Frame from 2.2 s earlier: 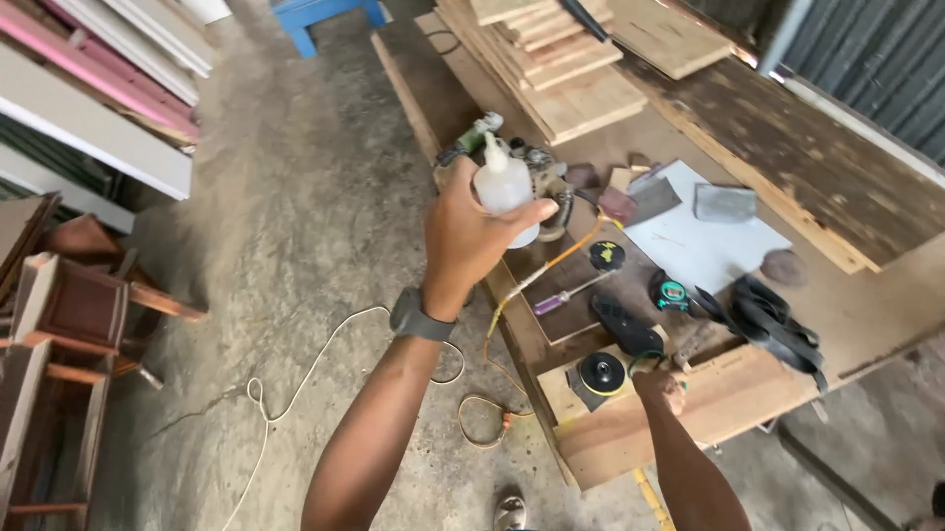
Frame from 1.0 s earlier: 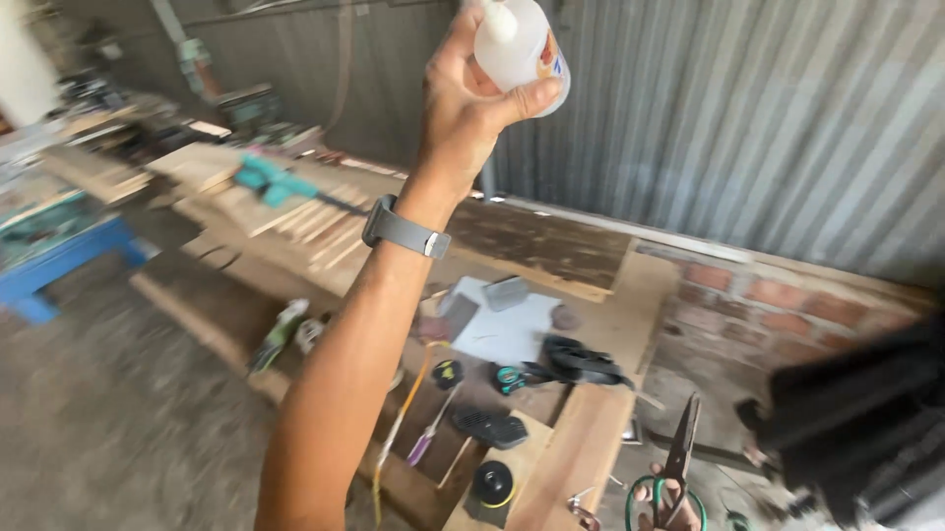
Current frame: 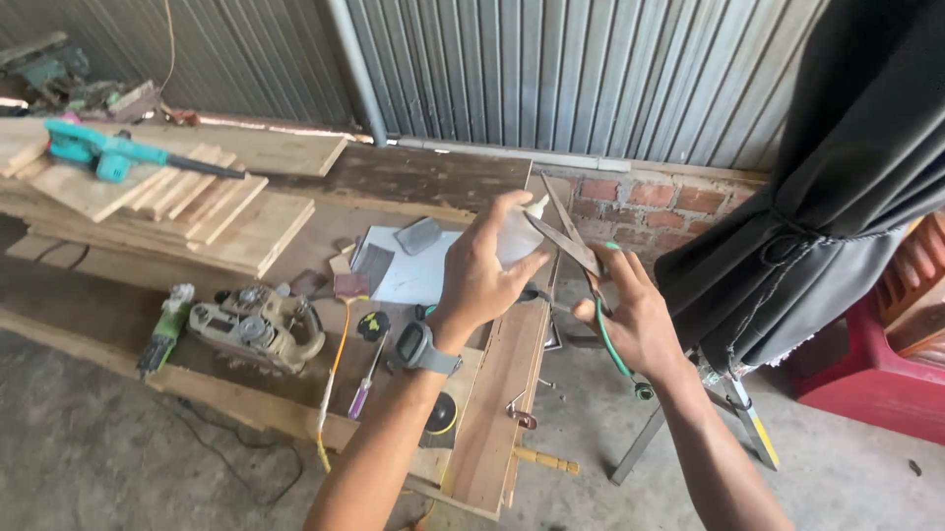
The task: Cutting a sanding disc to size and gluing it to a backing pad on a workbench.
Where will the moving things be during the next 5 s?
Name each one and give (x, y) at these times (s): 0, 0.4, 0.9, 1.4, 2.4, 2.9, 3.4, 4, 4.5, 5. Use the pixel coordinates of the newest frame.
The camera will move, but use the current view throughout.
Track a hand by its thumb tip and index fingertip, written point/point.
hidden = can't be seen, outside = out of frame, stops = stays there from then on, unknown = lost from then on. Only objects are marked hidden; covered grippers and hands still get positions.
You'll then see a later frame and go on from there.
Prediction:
translucent white glue bottle: (517, 236) (469, 278) (449, 281) (437, 290) (414, 365) (414, 367) (450, 361) (485, 447) (506, 467) (520, 473)
green-handled scissors: (594, 274) (516, 273) (481, 281) (471, 288) (526, 341) (505, 334) stops
left hand: (547, 251)/(531, 191) (496, 286)/(475, 231) (469, 295)/(442, 256) (452, 299)/(430, 269) (436, 368)/(414, 344) (440, 366)/(407, 348) (464, 368)/(429, 342) (434, 419)/(423, 391) (448, 393)/(438, 375) (450, 411)/(434, 378)
right hand: (567, 308)/(588, 251) (489, 314)/(513, 244) (498, 309)/(490, 263) (479, 310)/(489, 310) (523, 361)/(544, 351) (502, 354)/(513, 349) (453, 382)/(454, 350) (469, 464)/(493, 442) (484, 482)/(512, 464) (501, 484)/(527, 475)

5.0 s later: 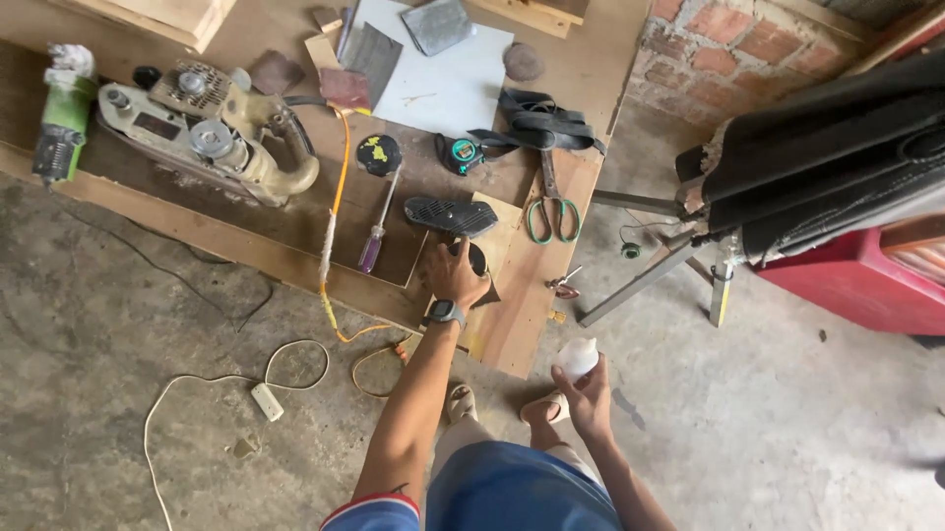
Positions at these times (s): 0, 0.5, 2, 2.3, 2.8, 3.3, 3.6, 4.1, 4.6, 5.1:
translucent white glue bottle: (577, 358) (603, 361) (595, 354) (584, 356) (584, 343) (543, 343) (519, 322) (514, 309) stops
round black backing pad with yellow rim: (468, 261) (530, 280) (522, 280) (526, 280) (501, 283) (465, 290) (459, 286) stops
dark square of sandpaper: (484, 292) (484, 292) (476, 298) (463, 292) stops
left hand: (487, 279)/(470, 238) (550, 299)/(538, 248) (484, 270)/(484, 248) (534, 301)/(535, 263) (507, 307)/(514, 259) (473, 314)/(477, 271) (472, 311)/(465, 265) (471, 309)/(476, 289) (470, 313)/(478, 289) (473, 318)/(483, 300)
right hand: (559, 369)/(581, 358) (579, 368)/(602, 356) (573, 366)/(594, 353) (565, 369)/(589, 348) (563, 356)/(588, 336) (522, 357)/(548, 330) (499, 335)/(527, 312) (503, 350)/(536, 319) (482, 423)/(453, 397) (501, 339)/(542, 301)

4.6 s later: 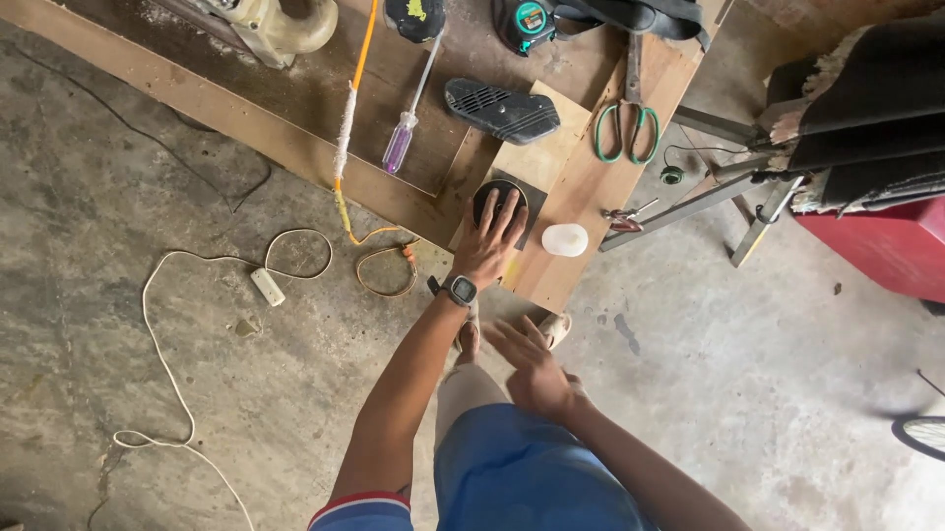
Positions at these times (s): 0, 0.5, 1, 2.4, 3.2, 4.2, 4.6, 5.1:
translucent white glue bottle: (564, 239) (564, 239) (563, 238) (540, 216) (525, 209) (528, 200) (532, 191) (527, 191)
round black backing pad with yellow rim: (501, 207) (501, 207) (502, 215) (461, 202) (473, 211) stops
left hand: (509, 235)/(525, 208) (515, 242)/(529, 223) (510, 240)/(532, 228) (453, 207)/(448, 187) (465, 210)/(470, 195) (457, 214)/(459, 195) stops
right hand: (512, 361)/(485, 331) (543, 272)/(600, 234) (534, 248)/(576, 222) (538, 223)/(549, 201) (517, 210)/(536, 194) (517, 194)/(546, 184) (523, 185)/(552, 175) (518, 186)/(546, 177)

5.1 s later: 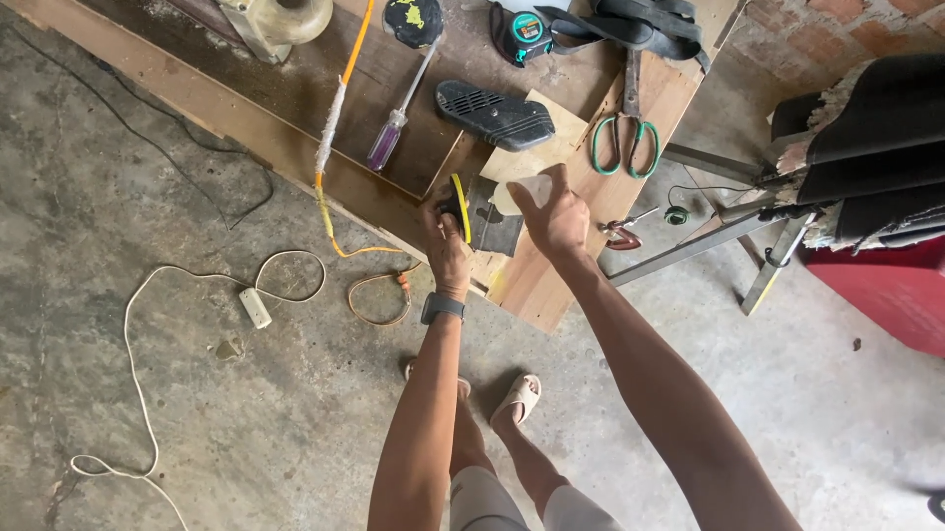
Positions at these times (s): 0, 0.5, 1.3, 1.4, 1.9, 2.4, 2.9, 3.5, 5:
translucent white glue bottle: (520, 195) (530, 230) (540, 225) (550, 236) (583, 264) stops
round black backing pad with yellow rim: (455, 208) (453, 204) (465, 195) (477, 196) (500, 207) stops
left hand: (447, 209)/(449, 191) (445, 206)/(447, 196) (467, 196)/(456, 185) (479, 194)/(462, 183) (510, 214)/(494, 192) (509, 221)/(492, 201) (508, 221)/(490, 200) (507, 221)/(489, 201) (512, 221)/(459, 209)
right hand: (510, 187)/(541, 181) (519, 223)/(545, 215) (540, 216)/(558, 212) (553, 233)/(565, 226) (563, 280)/(585, 259) (562, 279)/(584, 258) (563, 276)/(582, 254) (565, 275)/(582, 254) (562, 277)/(590, 246)

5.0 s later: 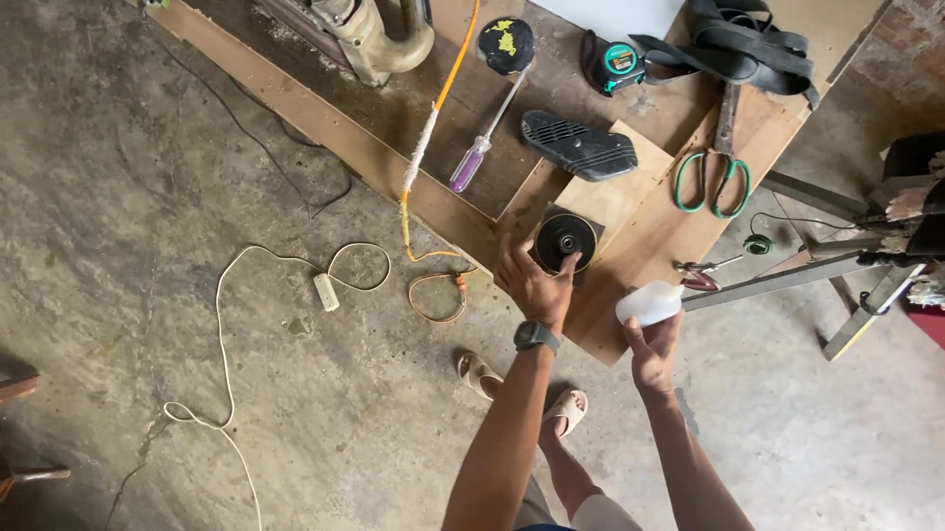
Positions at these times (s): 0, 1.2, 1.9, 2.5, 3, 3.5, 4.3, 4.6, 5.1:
translucent white glue bottle: (650, 304) (638, 300) (643, 275) (636, 252) (629, 205) (632, 202) (631, 196) (664, 244) (619, 297)
left hand: (582, 254)/(531, 239) (576, 254)/(560, 234) (576, 249)/(568, 225) (579, 250)/(567, 220) (576, 248)/(563, 217) (571, 249)/(560, 218) (570, 247)/(559, 214) (571, 250)/(560, 218) (579, 251)/(575, 213)
right hand: (628, 316)/(660, 288) (626, 316)/(650, 296) (632, 292)/(653, 265) (635, 252)/(651, 239) (609, 211)/(636, 186) (614, 205)/(631, 163) (613, 202)/(629, 159) (640, 241)/(670, 220) (610, 292)/(636, 290)

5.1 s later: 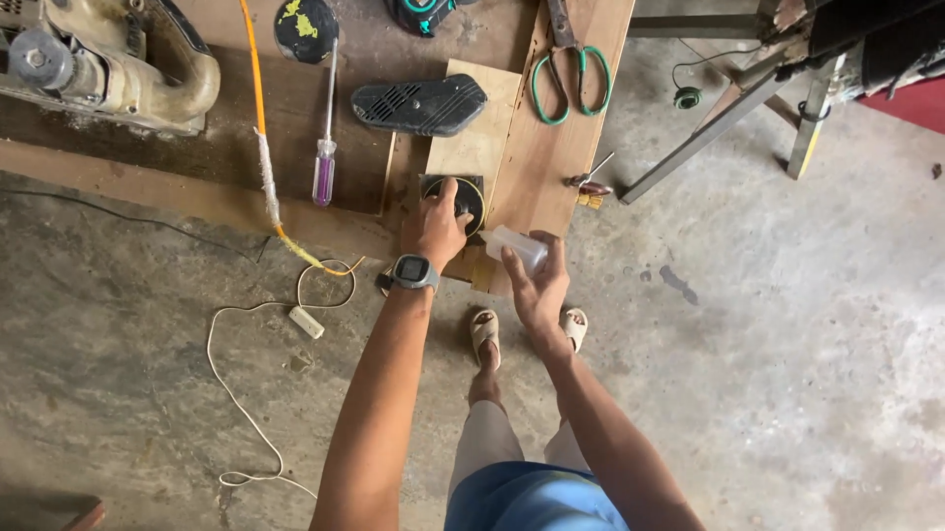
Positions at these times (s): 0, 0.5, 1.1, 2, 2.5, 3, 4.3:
translucent white glue bottle: (515, 248) (510, 244) (513, 245) (525, 222) (532, 201) (522, 200) (505, 176)
left hand: (469, 214)/(451, 178) (473, 217)/(455, 179) (472, 216)/(456, 186) (469, 226)/(454, 199) (464, 228)/(455, 198) (463, 230)/(454, 199) (465, 221)/(452, 212)
right hand: (503, 248)/(531, 233) (496, 238)/(527, 227) (498, 246)/(527, 234) (515, 222)/(540, 193) (521, 205)/(549, 169) (513, 207)/(544, 155) (493, 187)/(510, 134)

